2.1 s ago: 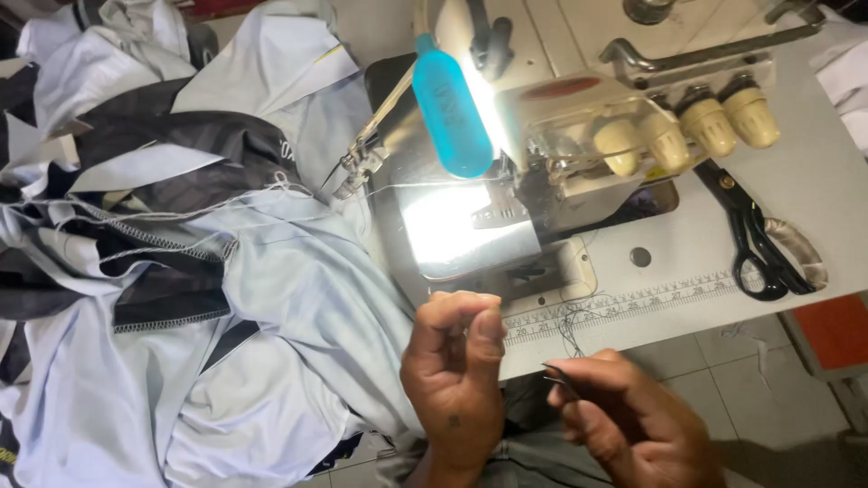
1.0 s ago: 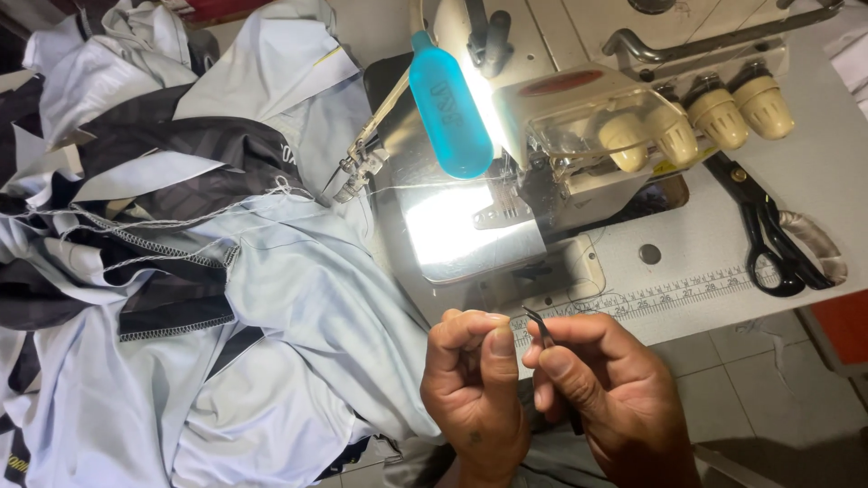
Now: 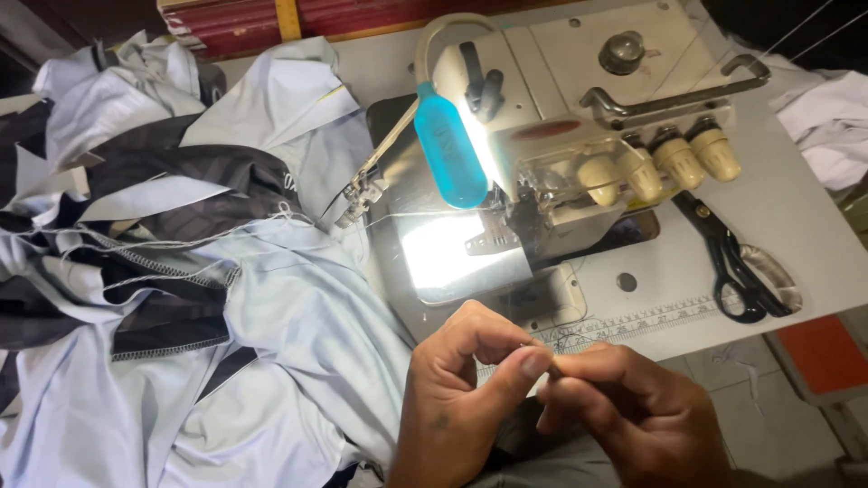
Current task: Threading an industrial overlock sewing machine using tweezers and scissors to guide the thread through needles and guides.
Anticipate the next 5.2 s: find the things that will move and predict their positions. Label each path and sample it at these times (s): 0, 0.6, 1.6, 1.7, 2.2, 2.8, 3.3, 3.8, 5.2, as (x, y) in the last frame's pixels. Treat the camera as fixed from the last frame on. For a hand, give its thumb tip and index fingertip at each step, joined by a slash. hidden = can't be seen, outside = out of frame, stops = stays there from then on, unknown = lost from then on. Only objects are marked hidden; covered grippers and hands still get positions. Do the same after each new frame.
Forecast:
curved metal tweezers: (576, 385) (631, 384) (595, 223) (596, 222) (627, 239) (615, 218) (608, 229) (595, 223) (602, 220)
left hand: (540, 352)/(537, 360) (503, 314)/(509, 335) (461, 216)/(472, 215) (463, 219)/(474, 215) (481, 193)/(474, 211) (478, 197)/(468, 193) (483, 198)/(465, 195) (475, 196)/(461, 198) (468, 189)/(460, 203)
right hand: (561, 389)/(547, 372) (547, 342)/(539, 329) (530, 206)/(528, 221) (530, 206)/(525, 217) (539, 212)/(543, 236) (537, 211)/(530, 207) (528, 200)/(529, 224) (523, 198)/(518, 237) (531, 198)/(527, 229)

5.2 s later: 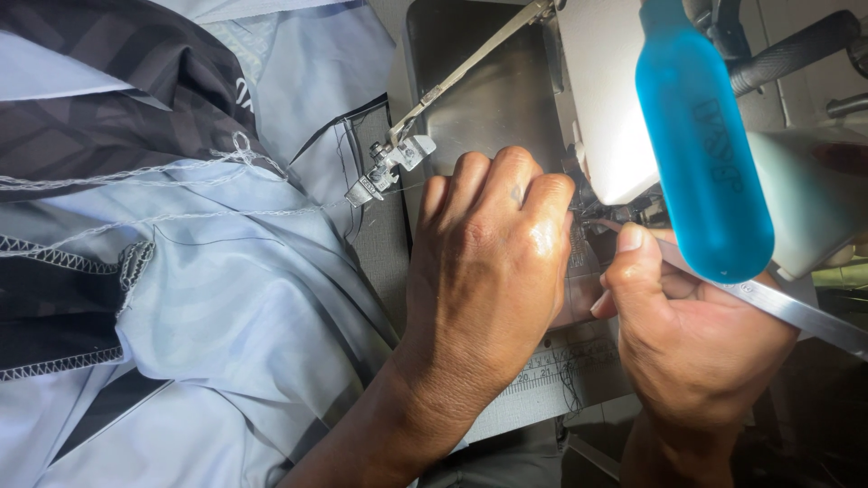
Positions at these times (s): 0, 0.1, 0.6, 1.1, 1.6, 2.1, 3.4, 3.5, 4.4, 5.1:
curved metal tweezers: (753, 294) (753, 295) (752, 293) (756, 291) (756, 290) (749, 285) (777, 341) (781, 341) (753, 301) (724, 281)
thin white thread: hidden hidden hidden hidden hidden hidden (600, 274) (595, 274) (581, 247) hidden
left hand: (564, 201)/(550, 222) (564, 205)/(551, 221) (557, 204)/(550, 224) (556, 206)/(548, 227) (556, 208)/(547, 226) (555, 206)/(545, 227) (580, 205)/(563, 232) (572, 214)/(566, 228) (556, 205)/(575, 185) (598, 253)/(555, 230)
right hand: (631, 227)/(617, 269) (632, 225)/(614, 273) (631, 224)/(610, 272) (634, 224)/(617, 264) (635, 223)/(618, 258) (637, 221)/(623, 263) (667, 282)/(659, 307) (667, 283)/(661, 303) (653, 249)/(647, 275) (635, 218)/(626, 263)

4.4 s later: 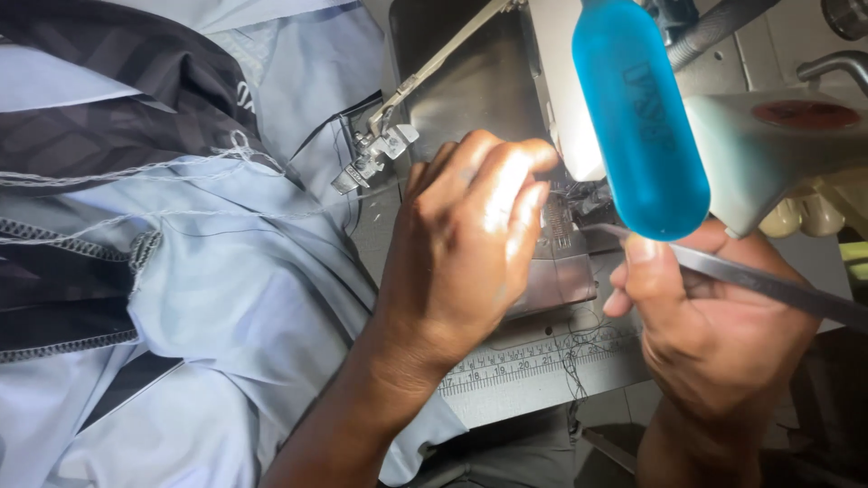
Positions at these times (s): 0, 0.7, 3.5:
curved metal tweezers: (739, 275) (707, 256) hidden
left hand: (533, 185)/(548, 163) (580, 232)/(535, 210) (548, 212)/(574, 198)
right hand: (637, 227)/(633, 254) (619, 197)/(612, 242) unknown

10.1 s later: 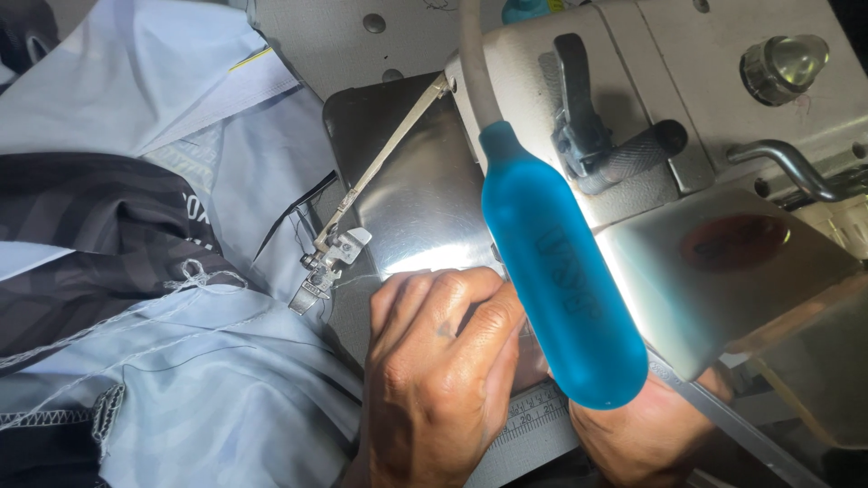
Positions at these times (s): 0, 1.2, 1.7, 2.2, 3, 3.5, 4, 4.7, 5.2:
curved metal tweezers: hidden hidden (748, 409) (736, 460) (721, 452) (751, 455) (740, 405) (715, 393) (725, 393)
left hand: (508, 300)/(526, 292) (510, 292)/(522, 273) (545, 324)/(533, 311) (602, 370)/(590, 364) (590, 374)/(571, 376) (581, 387)/(575, 388) (504, 294)/(509, 284) (500, 308)/(518, 266) (503, 296)/(517, 263)

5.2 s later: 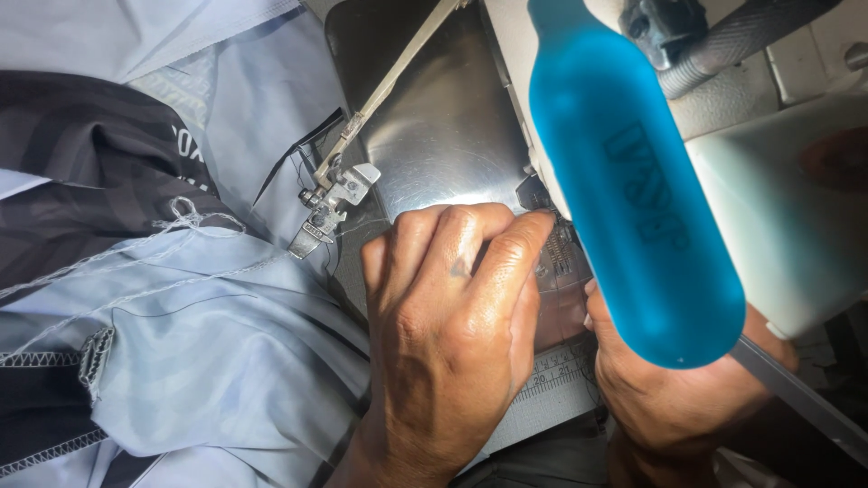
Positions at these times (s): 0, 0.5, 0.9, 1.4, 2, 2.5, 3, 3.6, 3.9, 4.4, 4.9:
curved metal tweezers: (766, 371) (781, 380) (780, 376) (782, 378) (787, 379) (786, 372) (800, 373) (779, 377) (779, 375) (786, 376) (776, 364)
left hand: (530, 257)/(548, 218) (534, 263)/(554, 220) (531, 261)/(550, 218) (535, 266)/(547, 222) (541, 265)/(550, 226) stops
right hand: (688, 287)/(654, 284) (634, 267)/(697, 326) (697, 348)/(720, 382) (624, 302)/(651, 334) (630, 247)/(657, 294) (626, 372)/(638, 398) (646, 287)/(697, 264) (638, 241)/(632, 281) (631, 235)/(626, 272) (603, 234)/(616, 217) (649, 265)/(633, 314)

